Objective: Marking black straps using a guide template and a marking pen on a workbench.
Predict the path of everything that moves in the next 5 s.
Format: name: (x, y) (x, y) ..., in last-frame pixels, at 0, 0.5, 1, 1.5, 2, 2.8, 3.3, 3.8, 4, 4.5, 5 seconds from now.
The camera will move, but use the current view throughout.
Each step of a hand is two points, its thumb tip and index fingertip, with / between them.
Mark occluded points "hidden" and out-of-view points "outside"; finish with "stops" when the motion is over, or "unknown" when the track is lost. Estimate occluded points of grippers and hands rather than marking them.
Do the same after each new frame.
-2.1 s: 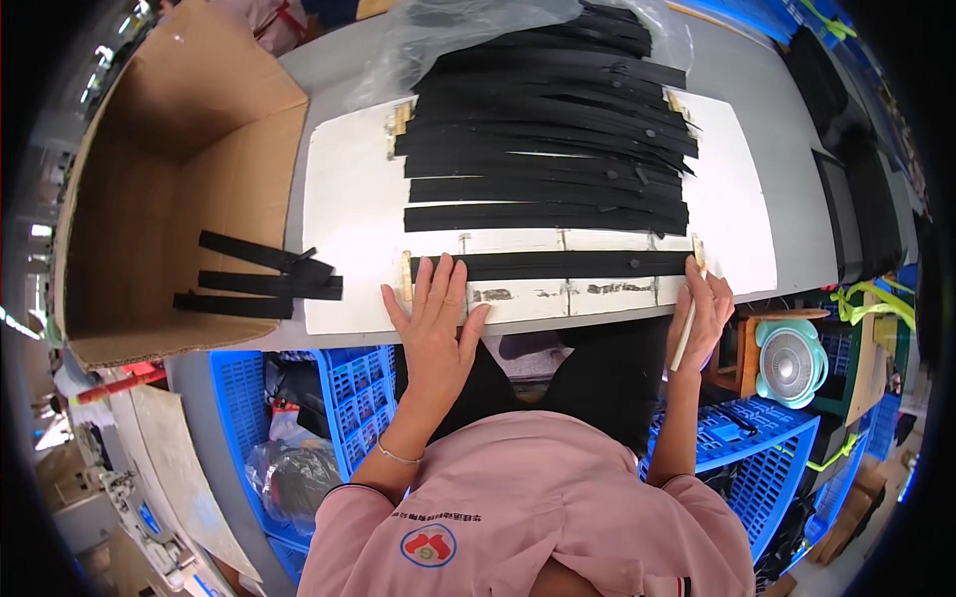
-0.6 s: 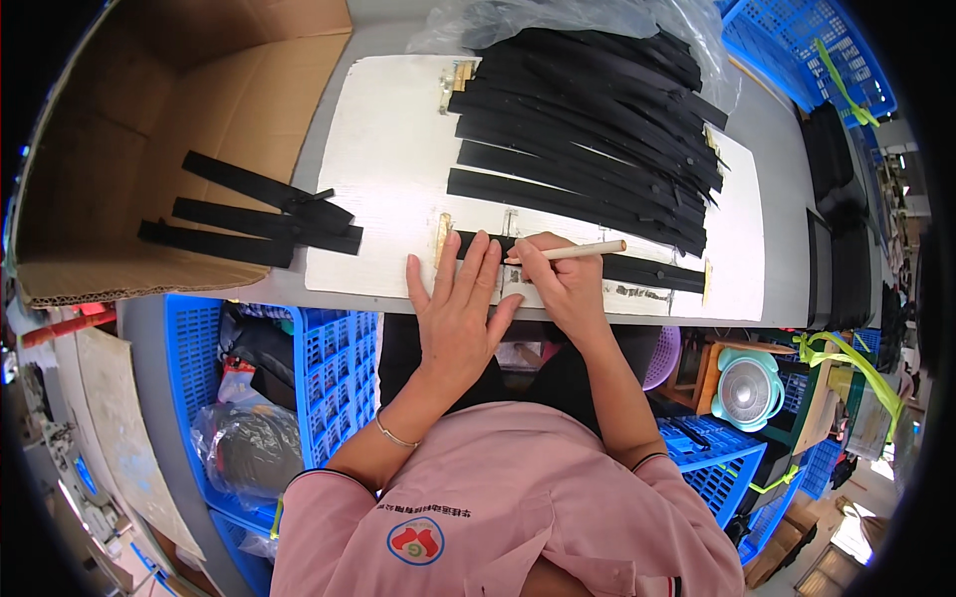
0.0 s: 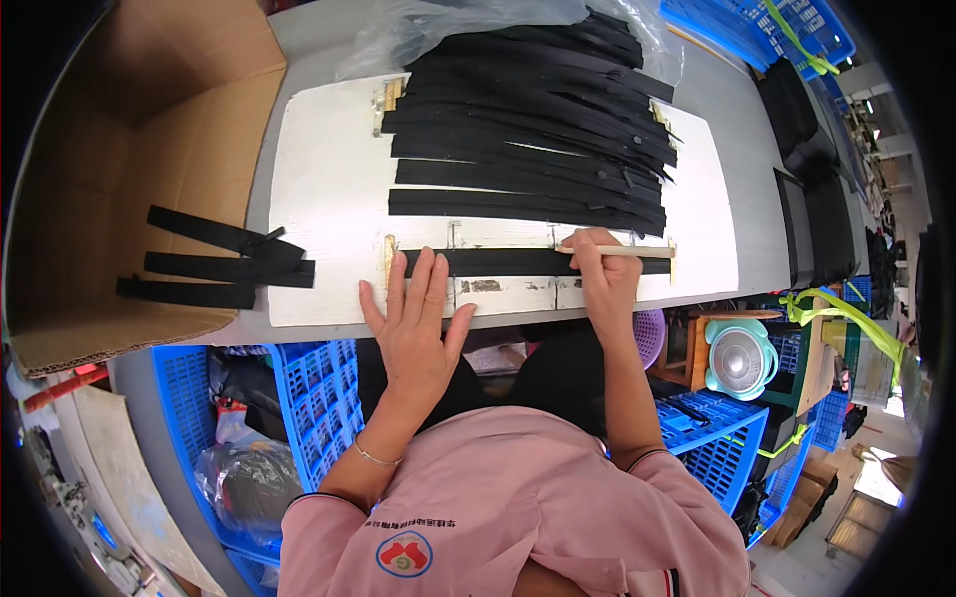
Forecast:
white marking pen: (615, 251) (606, 254) (603, 256) (691, 258) (671, 252) (685, 264) (655, 263) (628, 176) (637, 189) (609, 312) (651, 311)
black zipper strap: (538, 261) (536, 264) (534, 262) (532, 261) (535, 265) (535, 262) (521, 260) (523, 158) (534, 165) (543, 195) (543, 195)
black zipper strap: (227, 269) (227, 269) (227, 269) (227, 269) (227, 269) (227, 269) (227, 269) (239, 245) (326, 245) (504, 273) (543, 261)
left hand: (466, 309)/(441, 261) (541, 304)/(537, 266) unknown
right hand: (581, 236)/(566, 246) (570, 238)/(558, 248) (563, 249)/(560, 265) (661, 240)/(643, 252) (641, 238)/(629, 250) (656, 250)/(641, 261) (620, 253)/(633, 229) (599, 167)/(623, 143) (605, 178)/(633, 152) (602, 290)/(614, 272) (636, 288)/(648, 272)

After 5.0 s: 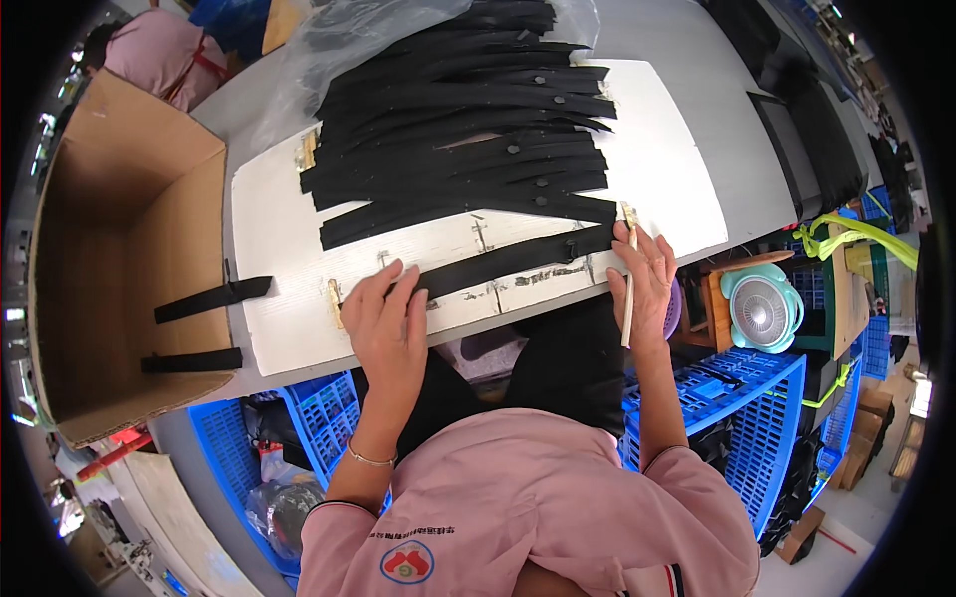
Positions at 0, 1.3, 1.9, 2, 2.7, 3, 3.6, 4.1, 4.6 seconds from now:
white marking pen: (629, 288) (619, 259) (609, 292) (617, 291) (639, 288) (645, 287) (462, 265) (462, 266) (487, 269)
black zipper strap: (472, 199) (478, 200) (464, 169) stops
black zipper strap: (478, 269) (481, 266) (478, 269) (483, 266) (482, 267) (475, 272) (461, 276) stops
left hand: (417, 297)/(413, 272) (514, 226)/(532, 182) (580, 265)/(582, 238) (558, 260)/(553, 238) (423, 332)/(386, 290) (431, 333)/(390, 291) stops
right hand: (608, 266)/(615, 247) (606, 237)/(615, 221) (595, 270)/(600, 253) (601, 269)/(606, 249) (628, 258)/(630, 244) (627, 253)/(625, 232) (415, 269)/(416, 268) (419, 276)/(420, 277) (433, 281)/(433, 290)

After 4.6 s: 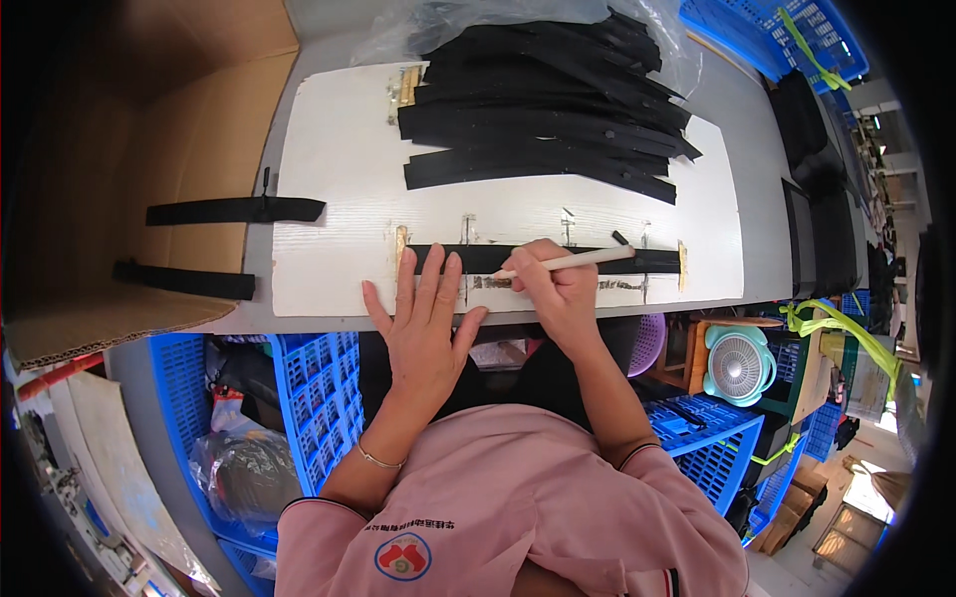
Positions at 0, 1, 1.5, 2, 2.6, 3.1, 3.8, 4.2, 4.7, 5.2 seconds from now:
white marking pen: (566, 263) (625, 255) (614, 255) (693, 264) (681, 264) (679, 266) (696, 275) (647, 246) (658, 300) (650, 319)
black zipper strap: (545, 258) (548, 261) (541, 260) (534, 260) (542, 259) (541, 260) (541, 256) (530, 224) (546, 203) (546, 203)
black zipper strap: (235, 210) (235, 210) (235, 210) (235, 210) (235, 210) (235, 210) (235, 210) (214, 212) (483, 271) (565, 259)
left hand: (478, 311)/(454, 260) (545, 329)/(537, 268) unknown
right hand: (510, 259)/(502, 268) (590, 238)/(578, 245) (582, 248)/(571, 264) (671, 247)/(654, 255) (656, 248)/(644, 249) (653, 255)/(642, 267) (678, 252)/(662, 248) (616, 238)/(635, 215) (645, 267)/(655, 255) (635, 295)/(652, 279)

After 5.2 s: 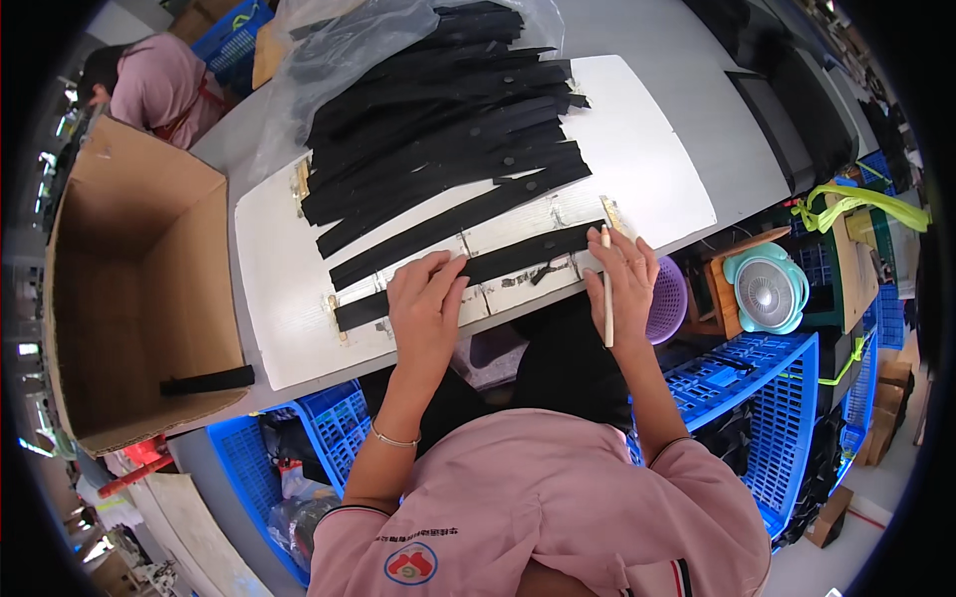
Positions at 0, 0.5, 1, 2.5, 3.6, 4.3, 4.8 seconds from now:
white marking pen: (608, 288) (625, 283) (489, 277) (497, 261) (533, 245) (628, 209) (620, 217)
black zipper strap: (472, 270) (464, 274) (458, 274) (454, 278) hidden (470, 271) (473, 273)
left hand: (464, 282)/(460, 261) (416, 338)/(388, 306) stops
right hand: (585, 270)/(593, 247) (606, 259)/(605, 242) (442, 279)/(435, 281) (456, 261)/(448, 276) (495, 250)/(492, 262) (595, 203)/(581, 220) (583, 213)/(573, 224)

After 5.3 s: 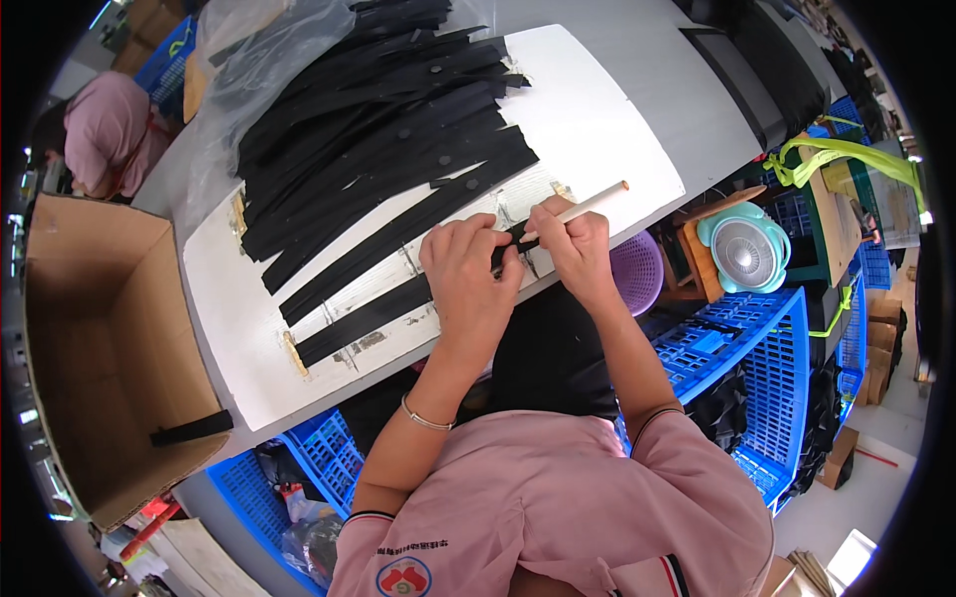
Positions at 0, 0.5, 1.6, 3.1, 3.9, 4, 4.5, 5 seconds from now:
white marking pen: (577, 210) (589, 209) (507, 205) (561, 278) (572, 271) (575, 270) (591, 266) (578, 218)
black zipper strap: (426, 288) (417, 289) (396, 250) (399, 219) stops
black zipper strap: (191, 430) (191, 430) (195, 416) (404, 304) (415, 275) (412, 276) (421, 283) (419, 289)
left hand: (509, 253)/(503, 244) (476, 265)/(467, 247) (226, 390)/(213, 378) (490, 271)/(486, 262) (367, 293)/(355, 267) (447, 306)/(429, 258) (487, 324)/(468, 275) (490, 324)/(472, 275)
right hand: (534, 213)/(530, 225) (555, 212)/(548, 233) (471, 215)/(486, 183) (537, 246)/(543, 229) (545, 256)/(549, 234) (547, 255)/(550, 232) (561, 249)/(560, 226) (535, 212)/(525, 219)

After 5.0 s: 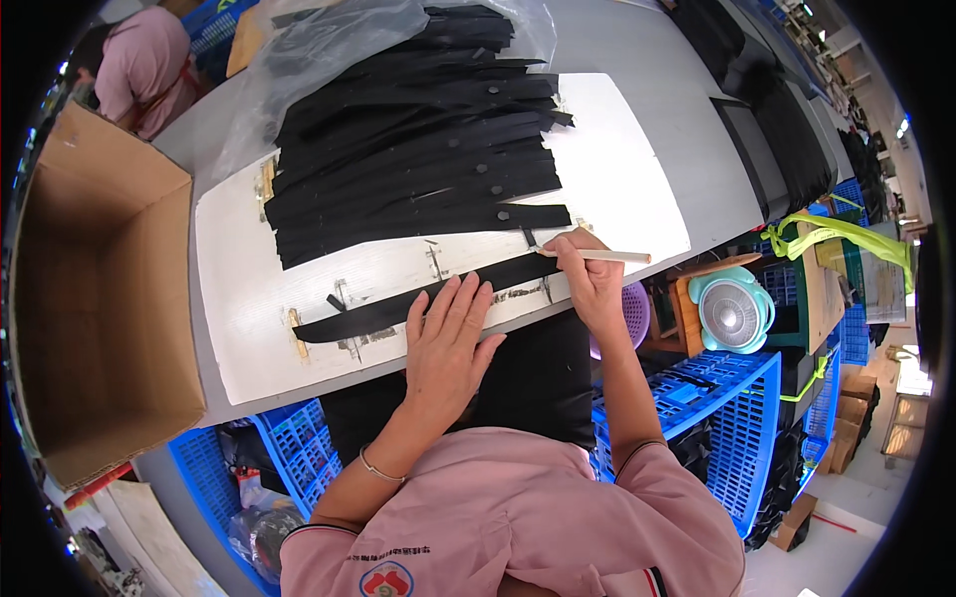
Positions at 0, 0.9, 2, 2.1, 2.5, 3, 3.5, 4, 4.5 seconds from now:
white marking pen: (596, 254) (596, 254) (511, 255) (508, 255) (505, 262) (501, 265) (510, 257) (512, 255) (405, 276)
right hand: (559, 242)/(547, 247) (560, 250)/(551, 268) (466, 255)/(463, 267) (464, 256)/(461, 268) (461, 260)/(461, 271) (461, 274)/(465, 293) (469, 263)/(467, 284) (475, 258)/(470, 280) (361, 284)/(363, 293)

